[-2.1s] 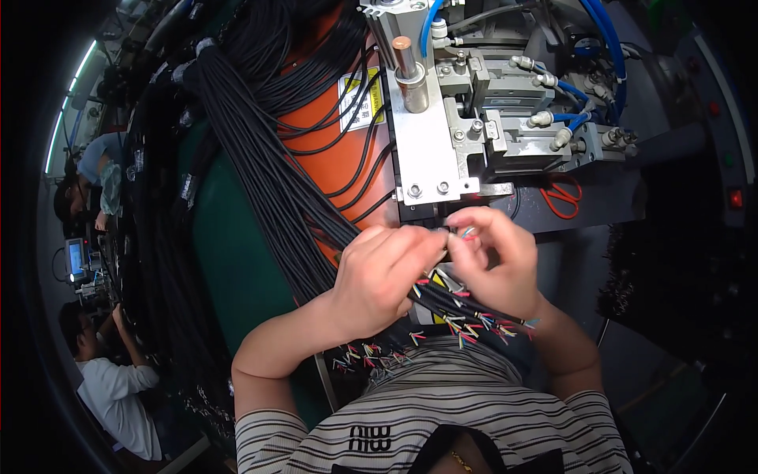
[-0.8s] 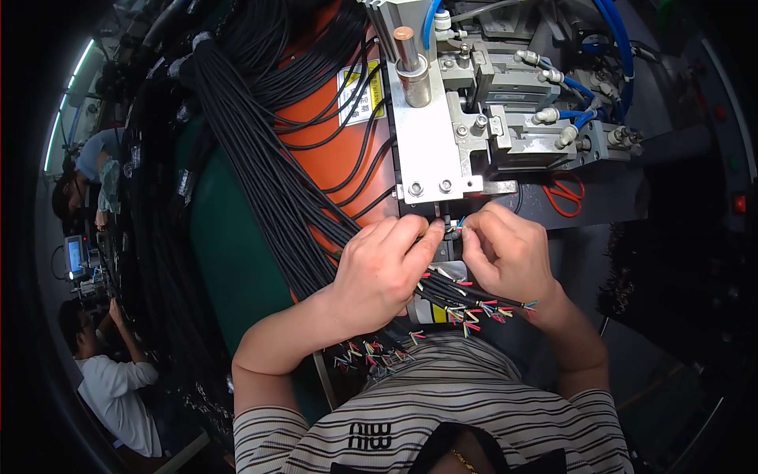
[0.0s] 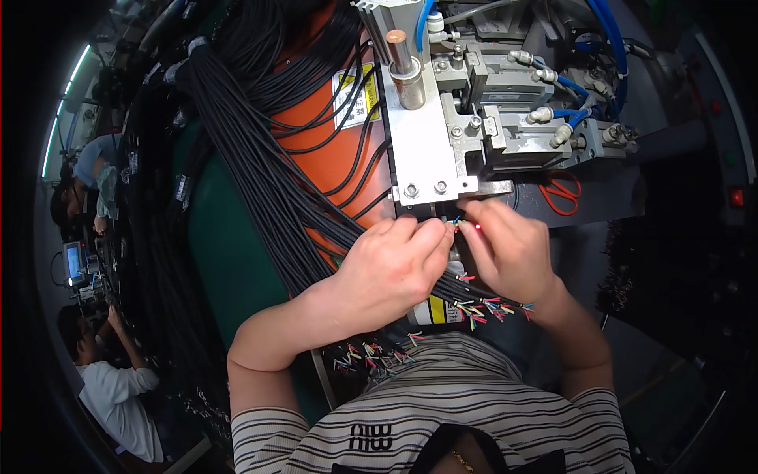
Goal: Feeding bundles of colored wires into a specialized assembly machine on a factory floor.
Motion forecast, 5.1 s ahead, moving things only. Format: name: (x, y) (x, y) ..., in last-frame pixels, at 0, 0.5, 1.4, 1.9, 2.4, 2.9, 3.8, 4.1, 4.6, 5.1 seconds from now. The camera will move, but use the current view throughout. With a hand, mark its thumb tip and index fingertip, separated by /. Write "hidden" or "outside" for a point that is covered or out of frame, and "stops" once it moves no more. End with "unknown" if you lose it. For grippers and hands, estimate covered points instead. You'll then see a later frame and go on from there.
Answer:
bundle of black cables with colored wire ends: (332, 225) (297, 217) (314, 223) (321, 223) (328, 221) (328, 225) (332, 223) (332, 220) (331, 224) (318, 214)
left hand: (428, 261)/(443, 231) (371, 267)/(397, 232) (416, 251)/(420, 230) (436, 263)/(436, 241) (435, 253)/(439, 235) (429, 268)/(439, 239) (426, 262)/(448, 228) (423, 269)/(451, 226) (422, 270)/(450, 227) (396, 266)/(424, 230)
right hand: (467, 226)/(469, 221) (463, 227)/(469, 220) (439, 239)/(434, 224) (467, 229)/(447, 230) (469, 239)/(448, 225) (460, 240)/(467, 239) (467, 231)/(468, 226) (464, 233)/(466, 226) (467, 231)/(466, 221) (462, 225)/(464, 223)

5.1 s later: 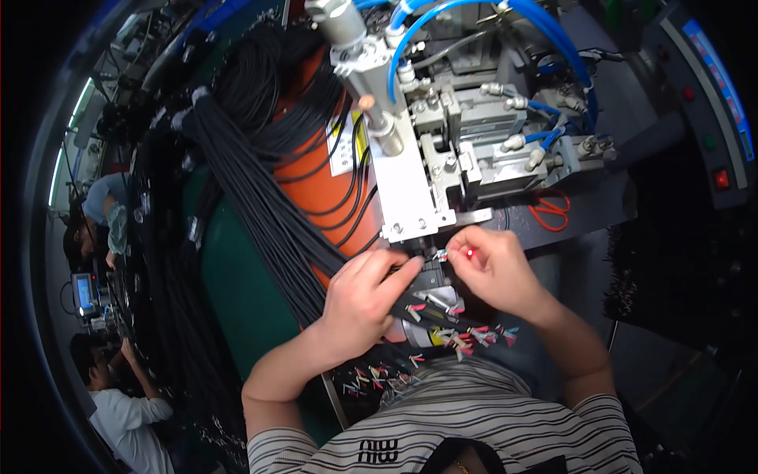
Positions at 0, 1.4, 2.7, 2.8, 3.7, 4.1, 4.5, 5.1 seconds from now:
bundle of black cables with colored wire ends: (320, 254) (318, 257) (328, 249) (328, 243) (326, 258) (331, 257) stops
left hand: (394, 296)/(416, 262) (411, 289)/(415, 270) (429, 289)/(421, 281) (426, 291)/(421, 283) (412, 303)/(426, 276) (414, 297)/(432, 255) (419, 307)/(438, 258) (419, 300)/(441, 254)
right hand: (451, 254)/(454, 252) (447, 269)/(431, 258) (455, 266)/(444, 261) (452, 274)/(438, 273) (455, 267)/(455, 265) (456, 259)/(458, 258) stops

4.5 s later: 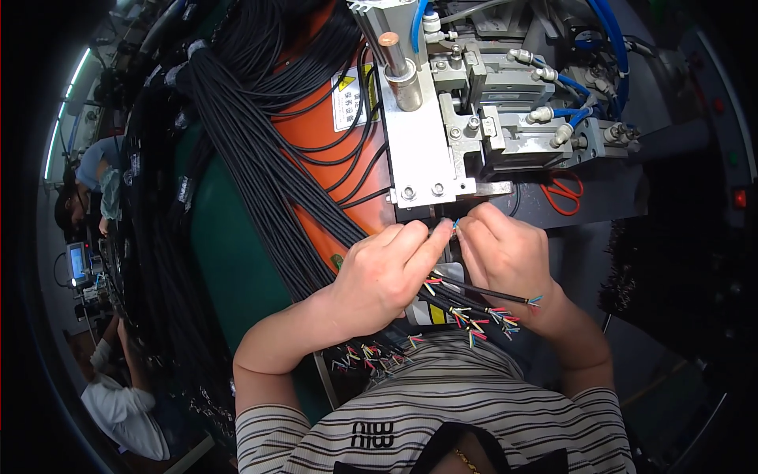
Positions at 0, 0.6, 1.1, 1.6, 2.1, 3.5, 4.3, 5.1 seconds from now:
bundle of black cables with colored wire ends: (332, 219) (333, 223) (328, 214) (307, 226) (302, 229) (325, 229) stops
left hand: (423, 279)/(449, 227) (423, 272)/(452, 223) (415, 265)/(446, 221) (392, 285)/(407, 266) (410, 287)/(420, 239) (430, 255)/(433, 243) (441, 260)/(431, 251) (431, 269)/(430, 251)
right hand: (464, 236)/(465, 229) (467, 232)/(469, 225) (462, 222)/(466, 218) (458, 239)/(461, 228) (444, 260)/(429, 247) (465, 252)/(451, 222) (452, 245)/(446, 229) (449, 244)/(445, 232)

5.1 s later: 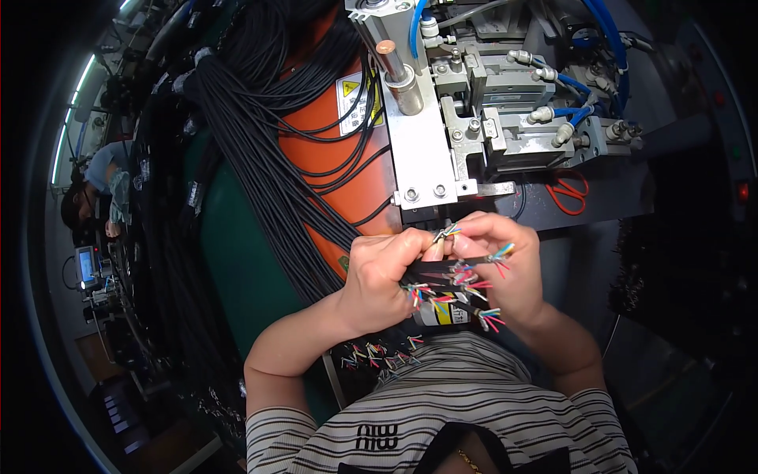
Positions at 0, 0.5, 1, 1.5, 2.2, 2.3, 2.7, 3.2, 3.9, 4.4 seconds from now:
bundle of black cables with colored wire ends: (332, 228) (332, 233) (331, 234) (334, 243) (329, 236) (325, 229) (295, 239) (304, 236) (322, 235) (324, 239)
left hand: (436, 271)/(434, 253) (438, 267)/(435, 255) (423, 273)/(440, 232) (427, 274)/(454, 232) (428, 266)/(448, 228) (420, 266)/(444, 228) (377, 267)/(399, 232) (403, 287)/(415, 252) (427, 277)/(438, 237) (429, 277)/(442, 238)
right hand: (452, 245)/(448, 234) (465, 244)/(466, 238) (469, 234)/(471, 230) (467, 233)/(467, 227) (469, 225)/(469, 223) (468, 225)/(469, 226) (463, 255)/(459, 229) (459, 256)/(445, 237) (469, 239)/(453, 232) (454, 251)/(455, 239)

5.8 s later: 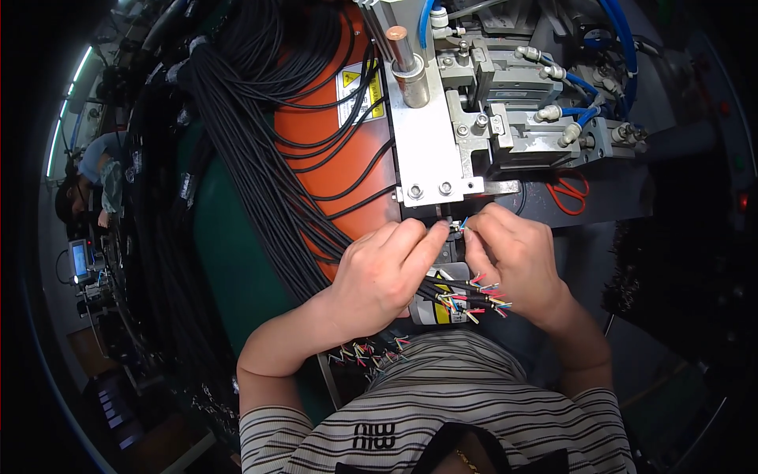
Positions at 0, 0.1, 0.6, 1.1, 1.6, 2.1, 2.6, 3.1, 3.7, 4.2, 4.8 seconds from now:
bundle of black cables with colored wire ends: (322, 232) (323, 232) (326, 234) (303, 232) (312, 234) (319, 229) (320, 225) (325, 225) (325, 229) stops
left hand: (419, 275)/(442, 226) (420, 279)/(447, 227) (425, 269)/(459, 226) (393, 258)/(413, 227) (417, 279)/(426, 245) (429, 265)/(437, 234) (431, 278)/(445, 241) (435, 280)/(441, 246) (427, 282)/(444, 252) (425, 277)/(447, 226) (428, 266)/(456, 225)
right hand: (472, 234)/(474, 231) (472, 233)/(474, 228) (469, 231)/(472, 220) (472, 229)/(472, 220) (456, 267)/(447, 241) (463, 250)/(451, 232) (457, 251)/(455, 246) (466, 244)/(445, 233) (465, 243)/(462, 240) (469, 233)/(473, 229) (472, 229)/(476, 224)

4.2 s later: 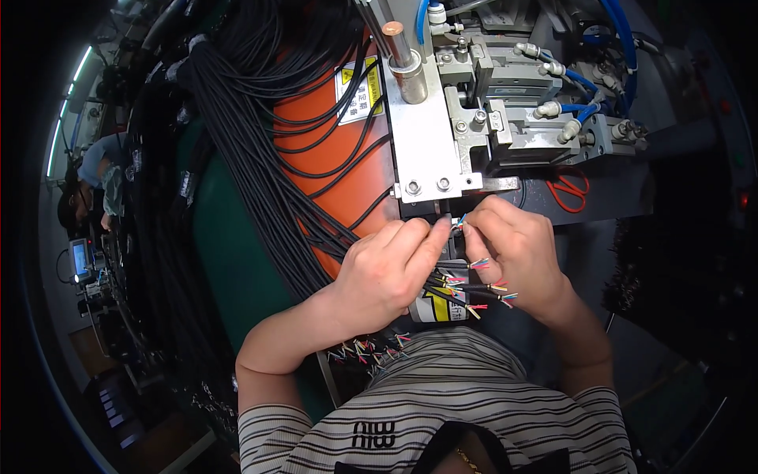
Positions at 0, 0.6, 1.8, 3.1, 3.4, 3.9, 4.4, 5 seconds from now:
bundle of black cables with colored wire ends: (326, 230) (326, 229) (316, 211) (328, 213) (329, 218) stops
left hand: (424, 274)/(446, 223) (427, 263)/(454, 222) (394, 250)/(404, 205) (447, 260)/(445, 249) (445, 255)/(442, 241) (426, 259)/(448, 218) (430, 265)/(457, 225) (430, 269)/(455, 224)
right hand: (468, 231)/(472, 226) (471, 226)/(475, 222) (413, 261)/(401, 248) (469, 238)/(451, 234) (468, 235)/(469, 229) (466, 230)/(472, 226) (473, 233)/(470, 220) (468, 223)/(469, 214)

